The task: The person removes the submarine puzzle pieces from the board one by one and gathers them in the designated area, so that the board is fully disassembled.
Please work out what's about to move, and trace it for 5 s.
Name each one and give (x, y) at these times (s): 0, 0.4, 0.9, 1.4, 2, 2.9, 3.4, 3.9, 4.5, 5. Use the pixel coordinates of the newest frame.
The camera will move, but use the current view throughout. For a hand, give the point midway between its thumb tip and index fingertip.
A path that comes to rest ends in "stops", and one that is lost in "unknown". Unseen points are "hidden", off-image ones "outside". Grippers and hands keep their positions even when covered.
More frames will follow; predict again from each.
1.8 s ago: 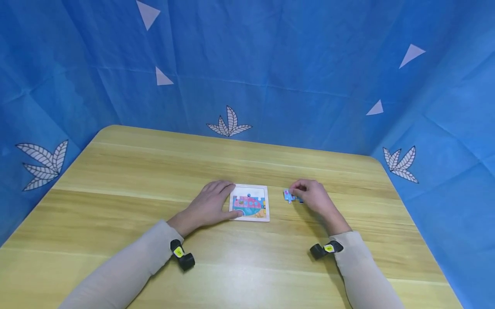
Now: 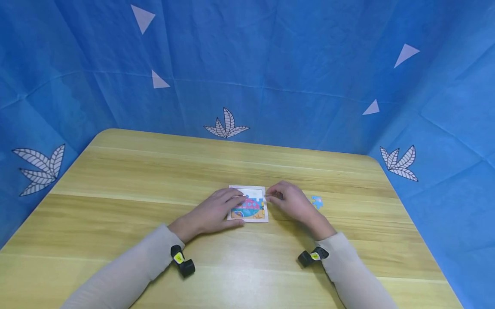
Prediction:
pink and blue edge puzzle piece: (259, 204) (259, 204) (258, 204) (259, 202) (258, 202) (257, 203) (263, 200) (276, 193) (300, 197) (311, 206)
left hand: (247, 209) (251, 214) stops
right hand: (268, 196) (263, 200) (262, 201) (261, 202) (262, 200) (263, 198) (269, 192) (280, 188) (305, 192) (316, 200)

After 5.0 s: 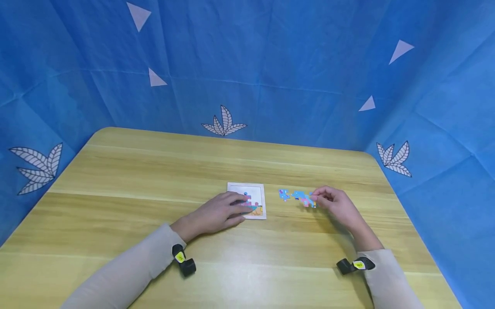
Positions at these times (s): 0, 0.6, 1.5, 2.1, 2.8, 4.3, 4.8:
pink and blue edge puzzle piece: (308, 202) (316, 209) stops
right hand: (313, 197) (319, 203) (318, 205) (313, 202) (275, 196) (247, 193) (246, 193)

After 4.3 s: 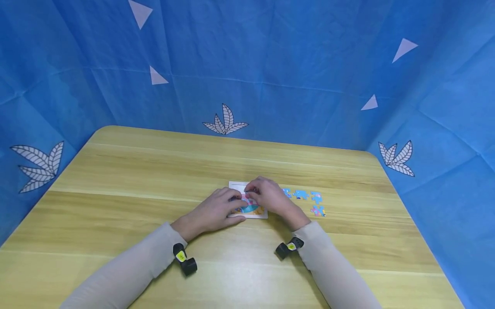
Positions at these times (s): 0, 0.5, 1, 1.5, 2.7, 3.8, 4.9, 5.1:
pink cross-shaped puzzle piece: (247, 197) (248, 198) (248, 199) (247, 197) (267, 199) (303, 206) (304, 209) (303, 210)
right hand: (248, 192) (247, 192) (248, 191) (249, 187) (268, 188) (301, 194) (302, 199) (302, 199)

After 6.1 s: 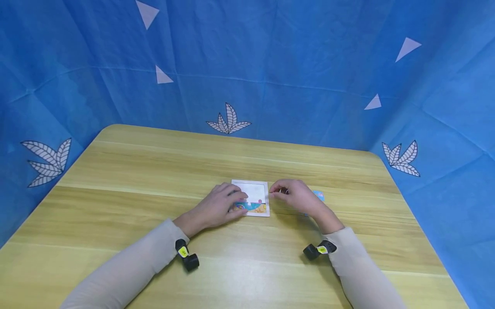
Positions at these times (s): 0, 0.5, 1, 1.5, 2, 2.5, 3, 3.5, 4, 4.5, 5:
pink puzzle piece with blue border: hidden (238, 198) (238, 198) (238, 198) (237, 198) (237, 198) (238, 197) (237, 197) (241, 194) (257, 191) (274, 194)
right hand: (271, 194) (251, 193) (242, 194) (242, 193) (243, 195) (242, 195) (242, 194) (243, 193) (247, 190) (261, 187) (277, 189)

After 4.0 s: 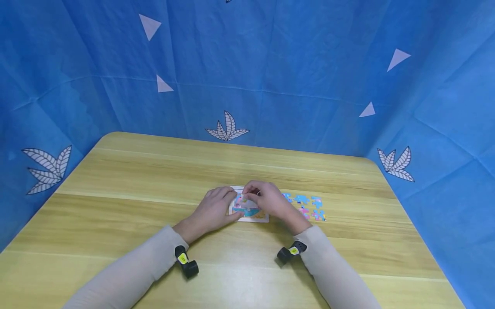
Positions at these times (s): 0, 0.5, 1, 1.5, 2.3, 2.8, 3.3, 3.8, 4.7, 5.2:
pink puzzle piece with blue border: (241, 199) (256, 196) (273, 199) (283, 205) (288, 210) (288, 211) stops
left hand: (242, 203) (242, 203) (242, 203) (242, 202) (242, 202) (242, 202) (242, 203) (245, 203) (251, 217) (250, 221)
right hand: (246, 195) (260, 192) (276, 194) (285, 199) (291, 204) (290, 206) (288, 204) (275, 203) (258, 207) (258, 210)

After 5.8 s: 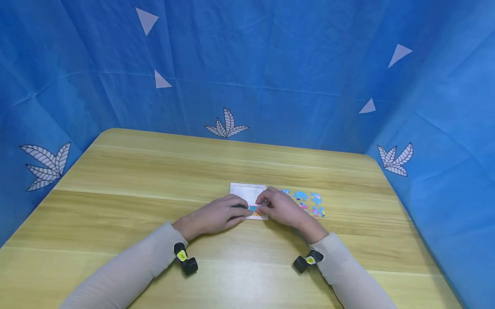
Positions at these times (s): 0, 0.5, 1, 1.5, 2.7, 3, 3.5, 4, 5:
orange corner puzzle piece: (259, 211) (260, 211) (260, 211) (262, 208) (296, 214) (304, 217) (319, 223) (325, 228) (323, 229)
right hand: (258, 206) (258, 206) (259, 204) (262, 201) (296, 205) (303, 208) (317, 215) (321, 219) (310, 216)

